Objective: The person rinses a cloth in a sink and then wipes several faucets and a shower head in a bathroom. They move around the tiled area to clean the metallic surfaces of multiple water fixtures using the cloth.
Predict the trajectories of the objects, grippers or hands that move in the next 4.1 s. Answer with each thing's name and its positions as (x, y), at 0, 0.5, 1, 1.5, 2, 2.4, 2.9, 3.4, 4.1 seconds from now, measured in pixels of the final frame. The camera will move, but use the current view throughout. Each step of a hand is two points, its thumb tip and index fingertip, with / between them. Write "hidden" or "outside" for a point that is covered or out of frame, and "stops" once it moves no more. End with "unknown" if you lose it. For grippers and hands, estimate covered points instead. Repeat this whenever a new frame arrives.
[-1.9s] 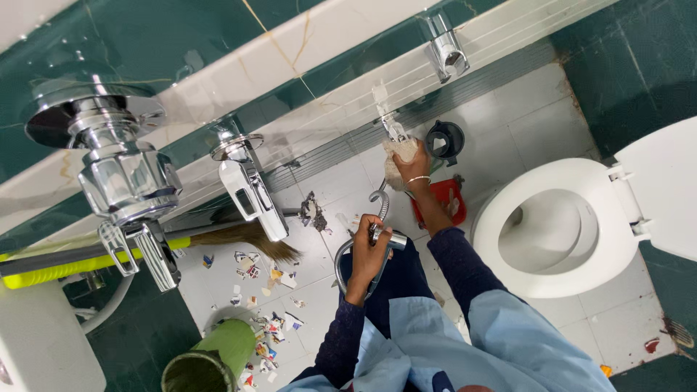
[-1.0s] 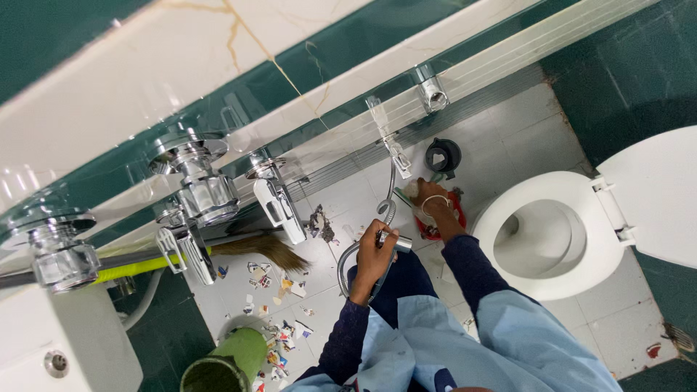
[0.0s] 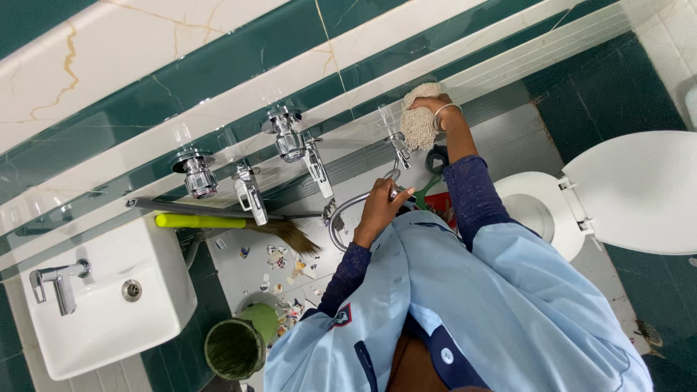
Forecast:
beige woven cloth: (419, 120) (420, 108) (466, 164) (445, 157) (449, 165) (444, 169) (423, 178) (328, 251) (261, 365)
chrome hand sprayer with hose: (402, 196) (419, 175) (440, 116) (439, 65) (433, 79) (438, 85) (439, 87) (439, 87) hidden
left hand: (413, 191)/(394, 198) (428, 171)/(406, 174) (445, 119)/(430, 117) (448, 66)/(432, 62) (442, 79)/(428, 74) (448, 90)/(433, 79) (415, 172)/(403, 155) (336, 266)/(318, 265) (237, 386)/(238, 378)
right hand: (413, 106)/(425, 103) (438, 91)/(424, 93) (464, 159)/(462, 147) (443, 152)/(442, 139) (450, 157)/(450, 150) (442, 160)/(442, 153) (418, 180)/(415, 155) (336, 258)/(322, 223) (279, 344)/(272, 328)

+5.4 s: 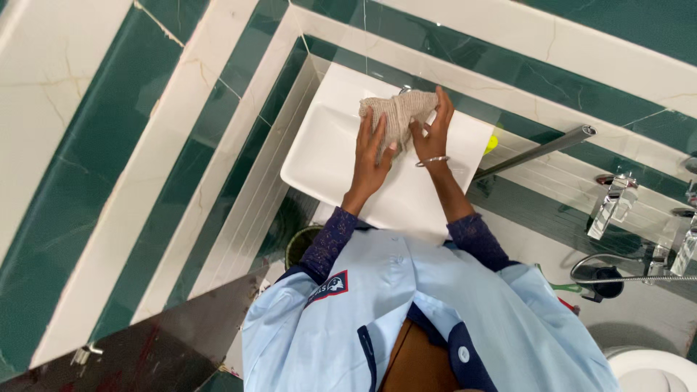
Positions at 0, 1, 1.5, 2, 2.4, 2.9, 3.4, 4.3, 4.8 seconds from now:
beige woven cloth: (399, 113) (400, 104) (400, 130) (389, 109) (399, 93) (411, 99) (419, 121) (398, 118) (386, 135)
left hand: (395, 141)/(380, 110) (394, 124)/(391, 95) (395, 121)/(394, 93) (429, 102)/(421, 97) (419, 122)/(426, 106) (409, 144)/(394, 106) (410, 94)/(400, 103) (416, 150)/(420, 126) (392, 168)/(378, 135)
right hand: (416, 115)/(435, 90) (406, 110)/(404, 100) (405, 101)/(409, 96) (425, 103)/(425, 97) (420, 118)/(427, 98) (383, 133)/(395, 103) (402, 81)/(398, 97) (422, 122)/(421, 106) (385, 146)/(414, 123)

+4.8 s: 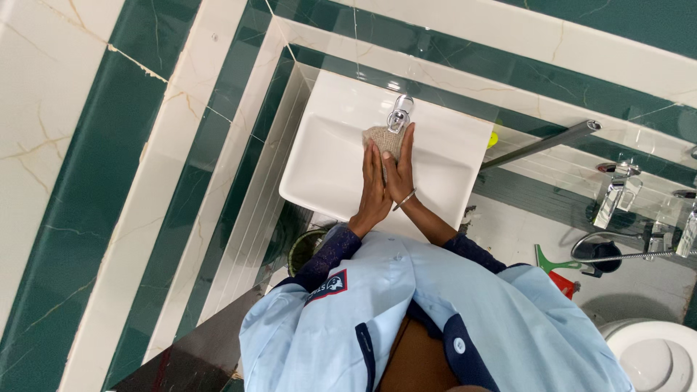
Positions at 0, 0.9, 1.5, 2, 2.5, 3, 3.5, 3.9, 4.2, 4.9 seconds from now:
beige woven cloth: (384, 143) (405, 141) (410, 127) (388, 154) (381, 155) (402, 162) (400, 123) (407, 109) (407, 117) (383, 141)
left hand: (394, 176)/(376, 145) (399, 147)/(384, 119) (395, 146)/(383, 109) (378, 162)/(381, 132) (381, 166)/(373, 148) (414, 190)/(397, 158) (403, 174)/(378, 139) (410, 167)/(390, 131) (409, 172)/(395, 140) (383, 166)/(359, 143)
right hand: (384, 153)/(412, 126) (426, 90)/(393, 97) (415, 78)/(389, 89) (409, 116)/(411, 102) (403, 137)/(388, 132) (416, 143)/(411, 139) (379, 116)/(383, 104) (391, 84)/(383, 97) (422, 92)/(399, 92) (381, 142)/(416, 117)

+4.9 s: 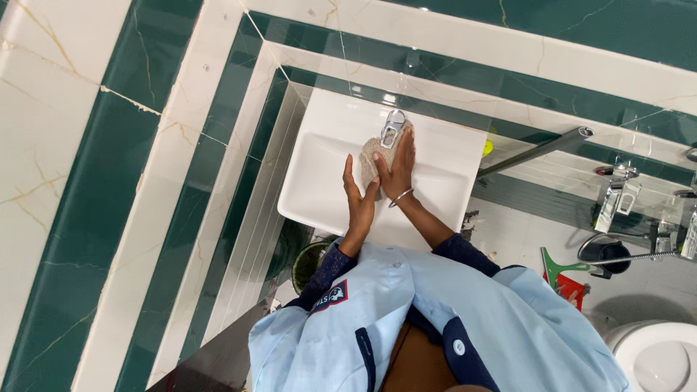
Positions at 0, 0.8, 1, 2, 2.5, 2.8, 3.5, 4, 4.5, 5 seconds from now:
beige woven cloth: (378, 156) (403, 157) (419, 149) (401, 128) (381, 158) (377, 163) (383, 159) (377, 172) (380, 165) (380, 194)
left hand: (378, 181)/(354, 159) (383, 182)/(373, 160) (378, 181)/(369, 162) (389, 164)/(378, 141) (381, 168)/(384, 166) (368, 169)/(376, 171) (378, 134)/(376, 141) (370, 160)/(364, 177) (377, 134)/(371, 146) (358, 174)/(360, 182)
right hand: (377, 157)/(410, 131) (407, 145)/(418, 129) (431, 137)/(445, 122) (402, 95)/(387, 103) (378, 156)/(407, 131) (372, 165)/(405, 137) (382, 129)/(402, 108) (370, 160)/(408, 132) (377, 134)/(403, 113) (383, 179)/(388, 165)

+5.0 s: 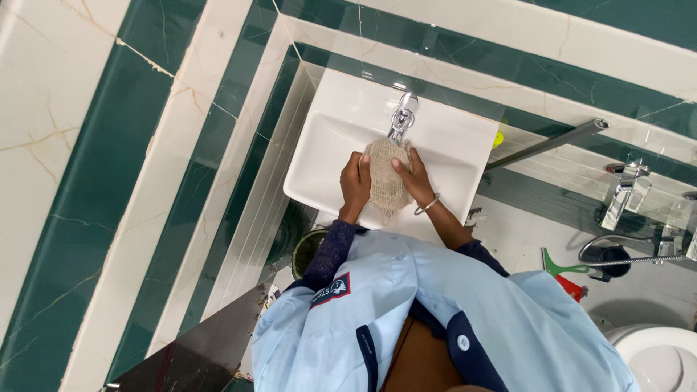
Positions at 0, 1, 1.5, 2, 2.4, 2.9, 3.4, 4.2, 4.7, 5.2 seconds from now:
beige woven cloth: (387, 176) (406, 108) (407, 119) (405, 112) (407, 115) (388, 158) (408, 154) (408, 130) (400, 132) (384, 133)
left hand: (365, 155)/(367, 163) (398, 84)/(397, 95) (390, 98)/(386, 115) (387, 102)/(389, 107) (393, 96)/(398, 100) (366, 168)/(369, 160) (367, 145)/(365, 133) (416, 89)/(406, 94) (418, 98)/(417, 92) (394, 167)/(406, 141)
right hand: (390, 162)/(396, 148) (418, 124)/(422, 109) (412, 145)/(417, 137) (420, 143)/(424, 125) (416, 154)/(419, 143) (408, 150)/(404, 128) (479, 130)/(479, 131) (418, 81)/(408, 88) (426, 101)/(417, 89) (399, 167)/(400, 148)

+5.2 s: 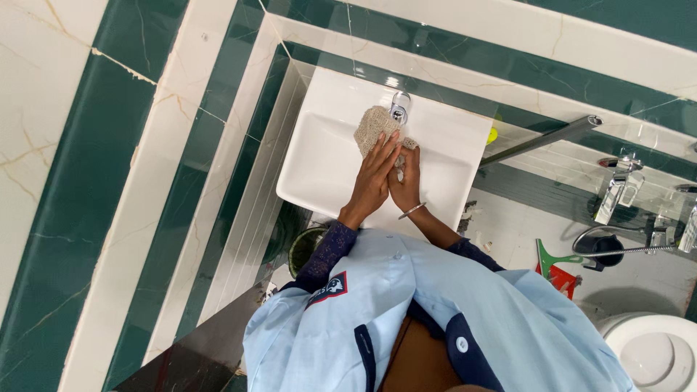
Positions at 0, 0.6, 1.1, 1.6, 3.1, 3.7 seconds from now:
beige woven cloth: (377, 133) (380, 158) (379, 171) (397, 119) (379, 97) (380, 133)
left hand: (387, 167)/(399, 142) (385, 124)/(383, 104) (374, 151)/(370, 140) (393, 145)/(391, 118) (416, 117)/(420, 99) (390, 168)/(408, 158)
right hand: (393, 167)/(393, 148) (390, 130)/(388, 113) (381, 152)/(375, 138) (409, 129)/(411, 100) (406, 101)/(406, 97) (394, 146)/(401, 135)

